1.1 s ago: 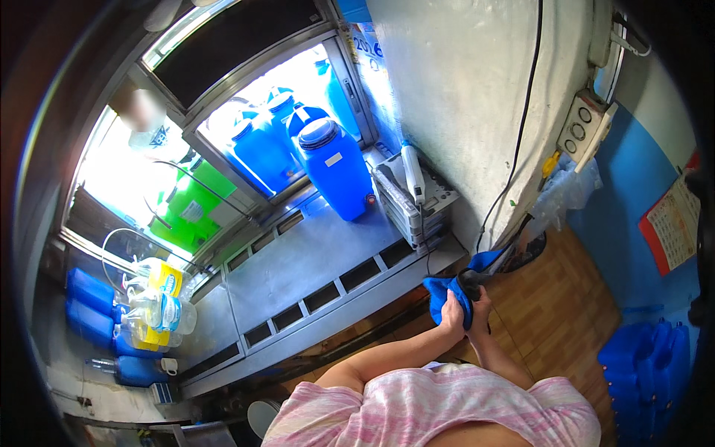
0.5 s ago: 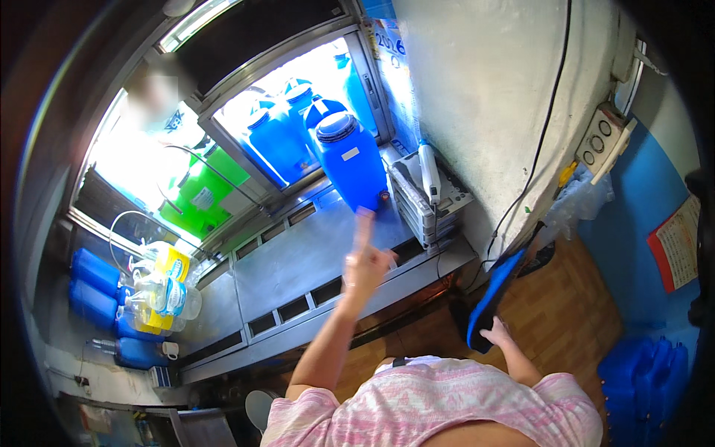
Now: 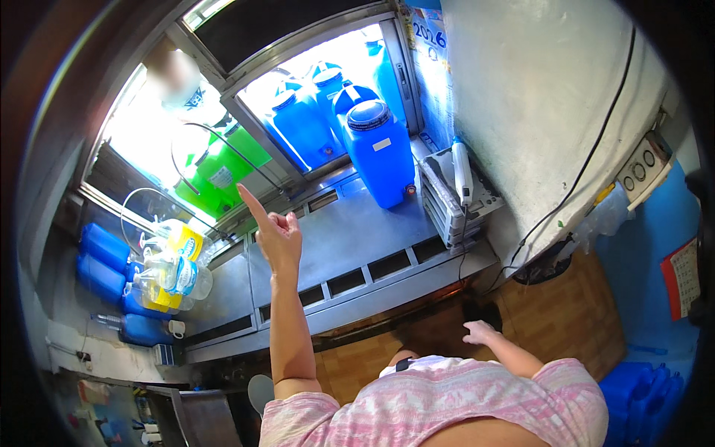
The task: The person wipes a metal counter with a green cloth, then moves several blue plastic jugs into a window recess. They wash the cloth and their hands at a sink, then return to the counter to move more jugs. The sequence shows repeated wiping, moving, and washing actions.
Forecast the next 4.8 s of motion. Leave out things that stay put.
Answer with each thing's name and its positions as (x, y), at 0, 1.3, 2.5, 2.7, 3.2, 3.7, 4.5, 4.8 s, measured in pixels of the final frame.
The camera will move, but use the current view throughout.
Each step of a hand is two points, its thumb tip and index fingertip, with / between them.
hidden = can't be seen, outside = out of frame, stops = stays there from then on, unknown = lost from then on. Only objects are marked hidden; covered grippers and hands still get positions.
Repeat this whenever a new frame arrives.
metal-framed sliding window pane: (323, 105) (323, 105) (313, 109) (299, 118) (270, 141) stops
left hand: (289, 211)/(233, 190) (352, 251)/(348, 221) (356, 249)/(347, 234) (354, 266)/(343, 255) (361, 261)/(348, 247) (368, 255)/(358, 240) (362, 285)/(349, 274) (356, 299)/(341, 290)
right hand: (465, 340)/(466, 326) (397, 94)/(395, 91) (352, 76)/(362, 61) (335, 79)/(345, 68) (348, 94)/(349, 97) (347, 99)/(349, 99) (346, 89)/(355, 86) (350, 96)/(356, 90)

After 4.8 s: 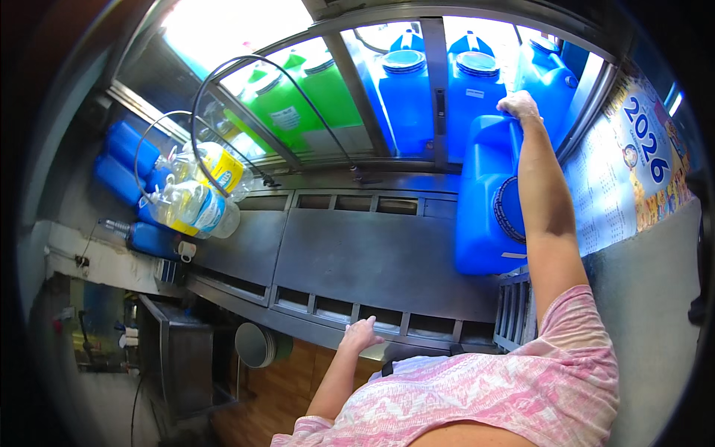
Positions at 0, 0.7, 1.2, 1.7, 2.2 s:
blue plastic jug with lid: (492, 197) (492, 197) (500, 195) (510, 202) (520, 210)
left hand: (382, 342)/(372, 321) (374, 375)/(359, 356) (380, 365)/(364, 343) (479, 313)/(468, 261) (516, 287)/(478, 228)
right hand: (496, 107)/(505, 101) (504, 100)/(510, 93) (500, 105)/(501, 102) (536, 115)/(544, 114) (571, 136)/(577, 139)

